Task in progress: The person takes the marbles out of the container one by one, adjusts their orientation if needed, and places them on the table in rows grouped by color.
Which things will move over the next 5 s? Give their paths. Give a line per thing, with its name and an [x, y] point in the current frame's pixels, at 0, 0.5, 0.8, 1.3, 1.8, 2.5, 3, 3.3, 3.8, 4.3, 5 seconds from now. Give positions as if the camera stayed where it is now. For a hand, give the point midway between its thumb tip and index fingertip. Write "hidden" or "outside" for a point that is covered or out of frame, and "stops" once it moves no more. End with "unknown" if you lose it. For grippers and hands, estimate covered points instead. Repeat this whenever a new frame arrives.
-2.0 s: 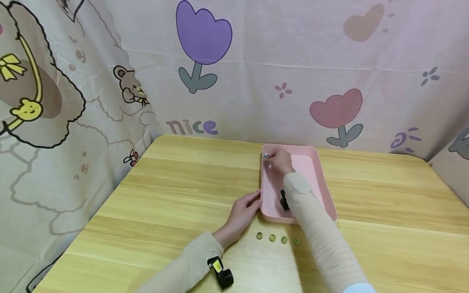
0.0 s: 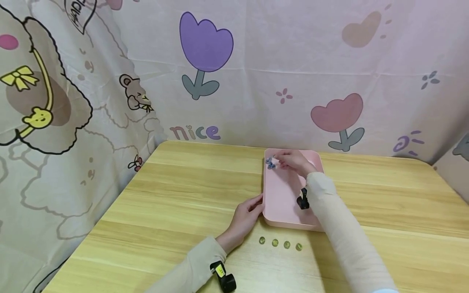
yellow glass marble: [273, 158] [279, 154] [281, 157] [285, 171] [285, 176] [284, 179] [285, 180] [282, 189] [288, 196] [293, 198] [307, 207]
right hand: [273, 158] [276, 155] [278, 159] [283, 175] [284, 181] [282, 183] [282, 185] [280, 192] [286, 200] [291, 202] [303, 211]

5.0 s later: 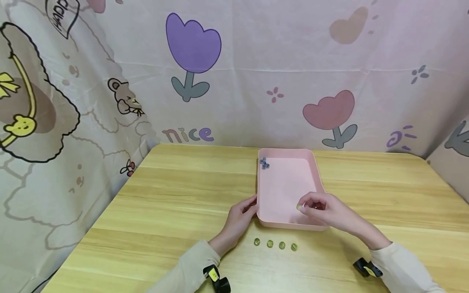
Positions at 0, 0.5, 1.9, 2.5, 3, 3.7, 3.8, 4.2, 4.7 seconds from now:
yellow glass marble: [300, 207] [299, 208] [304, 221] [312, 235] [309, 242] [307, 247] stops
right hand: [297, 211] [297, 213] [304, 225] [311, 239] [308, 247] [307, 254] [308, 254] [307, 252] [303, 252]

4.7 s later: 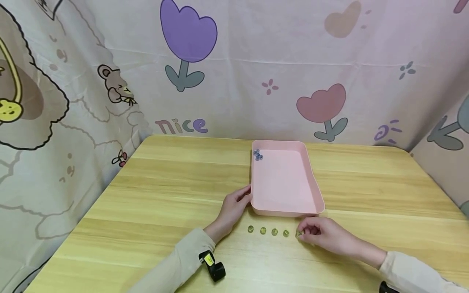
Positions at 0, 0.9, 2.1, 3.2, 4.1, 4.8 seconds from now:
right hand: [296, 239] [295, 237] [294, 236] [296, 238] [301, 240] [306, 224]

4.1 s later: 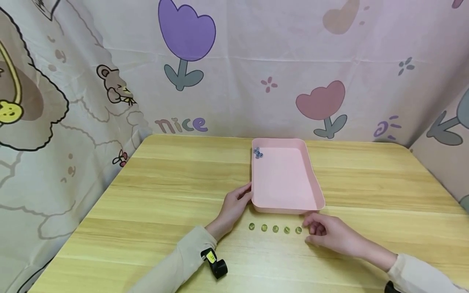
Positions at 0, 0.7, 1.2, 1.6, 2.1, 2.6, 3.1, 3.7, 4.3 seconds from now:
right hand: [302, 237] [307, 221] [300, 194] [296, 177] [288, 158] [272, 148] [265, 147] [260, 151] [258, 156]

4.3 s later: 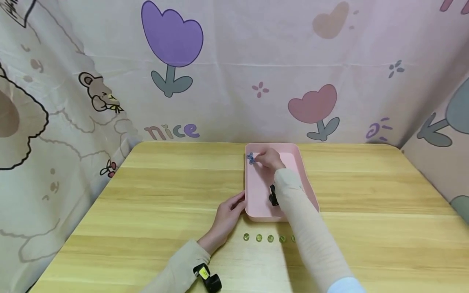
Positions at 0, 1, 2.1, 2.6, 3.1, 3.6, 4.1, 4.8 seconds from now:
blue glass marble: hidden [254, 159] [266, 145] [272, 155] [278, 159] [277, 161] [280, 166] [280, 167]
right hand: [251, 162] [251, 161] [262, 145] [268, 159] [274, 161] [274, 163] [275, 168] [276, 169]

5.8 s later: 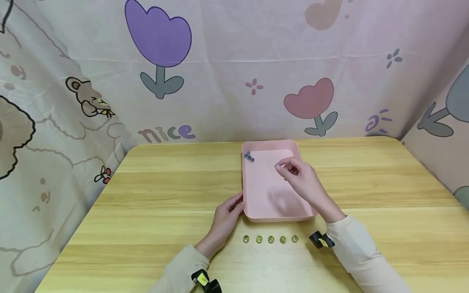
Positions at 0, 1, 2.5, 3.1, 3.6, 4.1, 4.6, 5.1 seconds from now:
blue glass marble: [277, 166] [273, 172] [256, 205] [250, 221] [253, 251] [246, 255] stops
right hand: [273, 168] [269, 174] [251, 211] [245, 228] [248, 260] [241, 261] [238, 260] [237, 259]

